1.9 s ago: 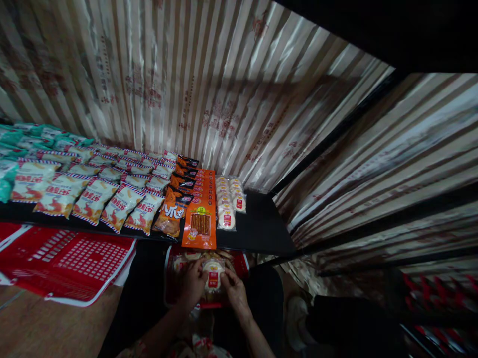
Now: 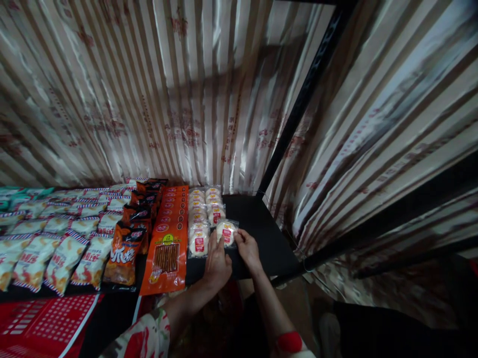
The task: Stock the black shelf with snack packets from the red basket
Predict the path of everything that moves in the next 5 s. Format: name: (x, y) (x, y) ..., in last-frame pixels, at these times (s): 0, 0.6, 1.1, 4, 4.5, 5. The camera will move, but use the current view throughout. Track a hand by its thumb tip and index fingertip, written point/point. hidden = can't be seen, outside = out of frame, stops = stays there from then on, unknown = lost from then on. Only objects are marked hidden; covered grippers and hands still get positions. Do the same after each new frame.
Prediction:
round white rice cracker packet with red label: (226, 234) (220, 225) stops
left hand: (226, 258)/(225, 236) (228, 254)/(225, 233) (226, 253)/(223, 233) (170, 292)/(169, 290) (175, 315)/(172, 310) (174, 321)/(179, 320)
right hand: (235, 233)/(233, 231) (229, 224)/(227, 221) (228, 222)/(228, 220) (182, 301)/(179, 302) unknown

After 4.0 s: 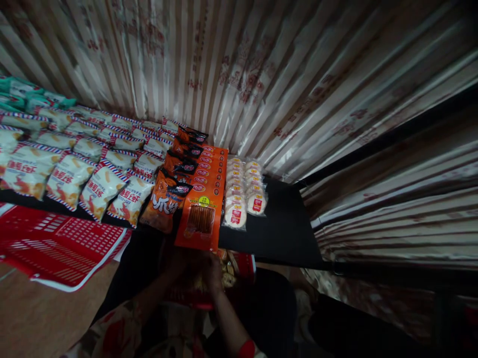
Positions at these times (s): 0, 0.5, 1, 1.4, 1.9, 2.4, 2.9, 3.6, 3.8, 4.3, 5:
round white rice cracker packet with red label: hidden (203, 268) (208, 276) (219, 278) (231, 269) (247, 255) (261, 240) (263, 222) (261, 218) (259, 214) (258, 213)
left hand: (195, 246)/(192, 243) (199, 267)/(193, 260) (203, 275)/(204, 273) (213, 286)/(212, 289) (225, 278)/(226, 275) (235, 262)/(239, 254) (251, 250)/(256, 242) (261, 242)/(266, 230) (263, 240)/(267, 226) (265, 240)/(266, 222) (269, 246)/(268, 224)

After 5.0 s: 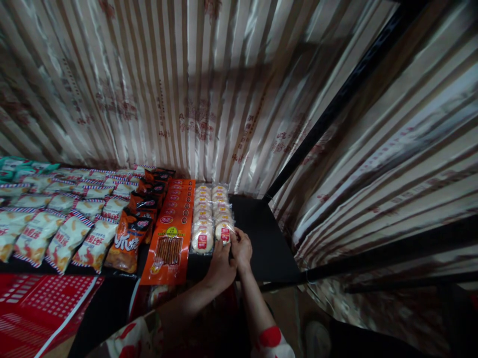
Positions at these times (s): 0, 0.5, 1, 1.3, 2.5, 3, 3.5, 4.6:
left hand: (231, 263)/(232, 242) (228, 263)/(226, 241) (227, 270)/(229, 251) (220, 287)/(228, 277) unknown
right hand: (234, 232)/(233, 230) (234, 232)/(233, 228) (237, 241)/(238, 235) (232, 263)/(231, 253) (156, 310)/(153, 302) (160, 307)/(156, 298) (168, 311)/(164, 306) (176, 322)/(170, 309)

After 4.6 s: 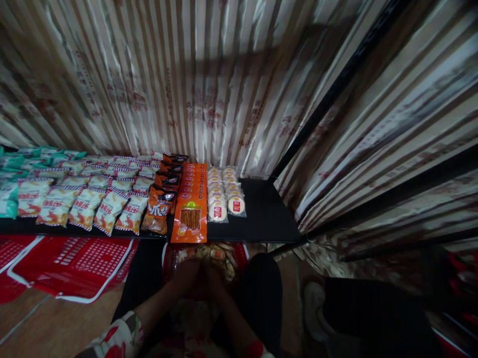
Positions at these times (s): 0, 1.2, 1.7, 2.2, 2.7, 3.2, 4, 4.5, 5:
round white rice cracker packet with red label: hidden (209, 263) (217, 257) (227, 244) (238, 230) (242, 221) (240, 213) stops
left hand: (199, 275)/(200, 266) (203, 260)/(203, 249) (210, 261)/(212, 261) (219, 249)/(220, 245) (226, 237)/(229, 227) (232, 229)/(231, 217) (238, 230)/(235, 215) (241, 235)/(239, 219) (243, 237)/(241, 221)
right hand: (201, 273)/(195, 265) (215, 262)/(213, 263) (225, 257)/(219, 256) (235, 246)/(231, 240) (246, 232)/(244, 229) (250, 222)/(247, 221) (248, 213)/(247, 212) stops

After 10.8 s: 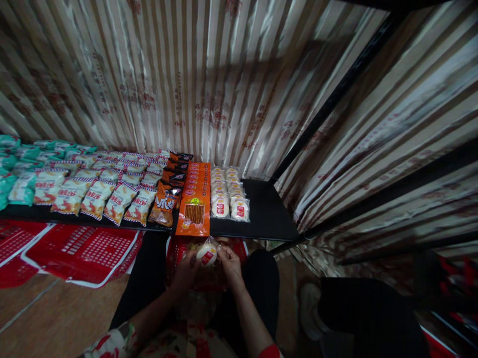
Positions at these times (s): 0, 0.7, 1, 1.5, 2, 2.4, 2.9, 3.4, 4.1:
round white rice cracker packet with red label: (207, 255) (218, 244) (222, 240) (226, 236) (232, 228) (253, 205) (261, 184) (254, 177) (249, 175)
left hand: (200, 259)/(201, 257) (214, 251)/(213, 251) (218, 247)/(217, 247) (218, 245)/(218, 239) (221, 238)/(225, 230) (241, 212)/(244, 206) (257, 191)/(259, 189) (258, 184)/(256, 182) (254, 182)/(250, 182)

